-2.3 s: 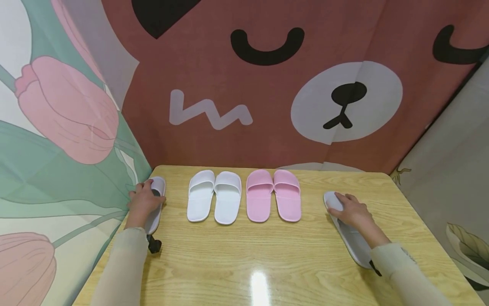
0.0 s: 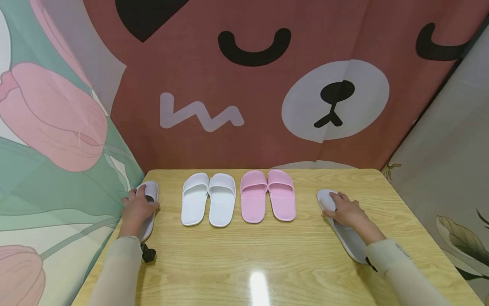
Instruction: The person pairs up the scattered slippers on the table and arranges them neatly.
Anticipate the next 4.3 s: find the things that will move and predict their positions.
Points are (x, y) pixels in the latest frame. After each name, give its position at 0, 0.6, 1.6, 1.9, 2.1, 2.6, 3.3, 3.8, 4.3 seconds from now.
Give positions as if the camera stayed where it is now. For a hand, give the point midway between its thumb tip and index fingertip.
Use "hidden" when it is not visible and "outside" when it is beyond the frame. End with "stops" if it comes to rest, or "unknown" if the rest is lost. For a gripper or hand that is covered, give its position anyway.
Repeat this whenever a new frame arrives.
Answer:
light lavender slipper: (147, 211) (148, 210) (152, 212) (153, 212) (153, 212) (154, 212) (155, 214) (156, 213) (159, 210)
light lavender slipper: (343, 225) (343, 224) (341, 216) (340, 214) (339, 213) (338, 212) (337, 211) stops
left hand: (152, 195) (153, 192) (156, 193) (157, 192) (158, 192) (159, 192) (158, 193) (160, 192) (163, 190)
right hand: (329, 202) (331, 198) (330, 190) (329, 188) (329, 187) (328, 185) (328, 184) stops

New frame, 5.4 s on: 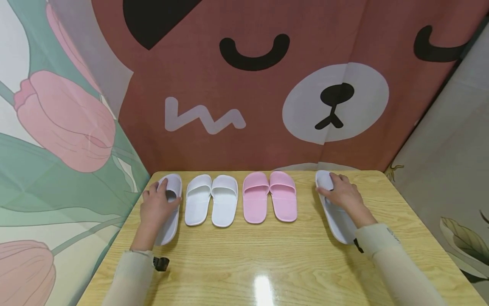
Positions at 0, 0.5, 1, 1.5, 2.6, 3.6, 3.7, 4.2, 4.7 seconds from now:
light lavender slipper: (168, 210) (171, 209) (174, 208) (177, 207) (183, 206) (193, 204) (195, 204) (200, 204) (206, 202)

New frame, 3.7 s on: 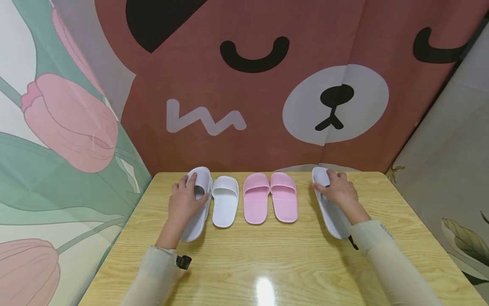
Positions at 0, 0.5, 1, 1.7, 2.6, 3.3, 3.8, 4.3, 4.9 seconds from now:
light lavender slipper: (196, 204) (201, 204) (207, 203) (214, 202) (225, 201) (233, 201) (238, 201) (243, 201) (251, 200)
left hand: (203, 185) (210, 184) (215, 184) (223, 183) (233, 182) (241, 182) (247, 182) (252, 182) (261, 181)

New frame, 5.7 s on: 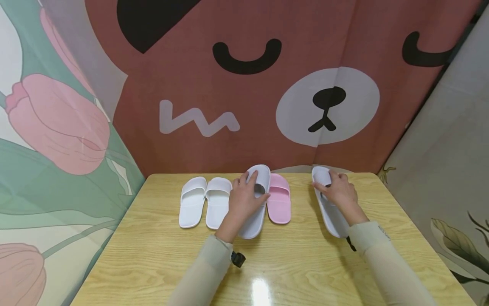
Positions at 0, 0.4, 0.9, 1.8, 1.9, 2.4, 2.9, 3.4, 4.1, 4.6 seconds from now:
light lavender slipper: (254, 201) (258, 202) (263, 201) (272, 202) (274, 202) (280, 202) (285, 203) (290, 204) (297, 204) (300, 203)
light lavender slipper: (330, 202) (331, 203) (332, 202) (333, 202) (333, 203) (335, 204) (337, 204) (337, 204) (339, 204) (341, 204)
left hand: (265, 183) (269, 183) (275, 183) (283, 183) (284, 183) (292, 184) (296, 184) (302, 185) (310, 185) (313, 185)
right hand: (324, 176) (325, 176) (326, 175) (326, 177) (326, 177) (328, 177) (330, 178) (330, 178) (333, 179) (334, 178)

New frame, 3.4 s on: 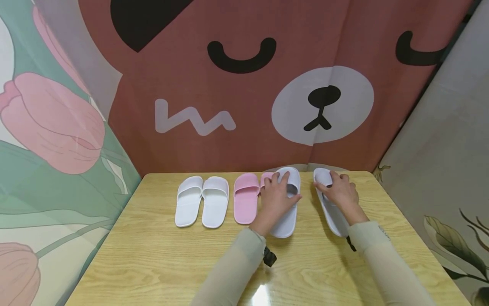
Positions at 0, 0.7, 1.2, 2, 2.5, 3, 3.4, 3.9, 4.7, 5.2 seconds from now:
light lavender slipper: (285, 202) (293, 202) (296, 202) (298, 203) (300, 204) (302, 206) (303, 207) (304, 207) stops
light lavender slipper: (332, 202) (334, 202) (336, 203) (338, 204) (339, 205) (339, 205) (336, 206) (337, 208) stops
left hand: (298, 183) (305, 184) (308, 183) (310, 185) (312, 186) (314, 189) (314, 189) (315, 191) stops
right hand: (325, 177) (329, 177) (329, 177) (332, 178) (332, 179) (332, 180) (330, 182) (332, 184) (335, 185) (335, 188)

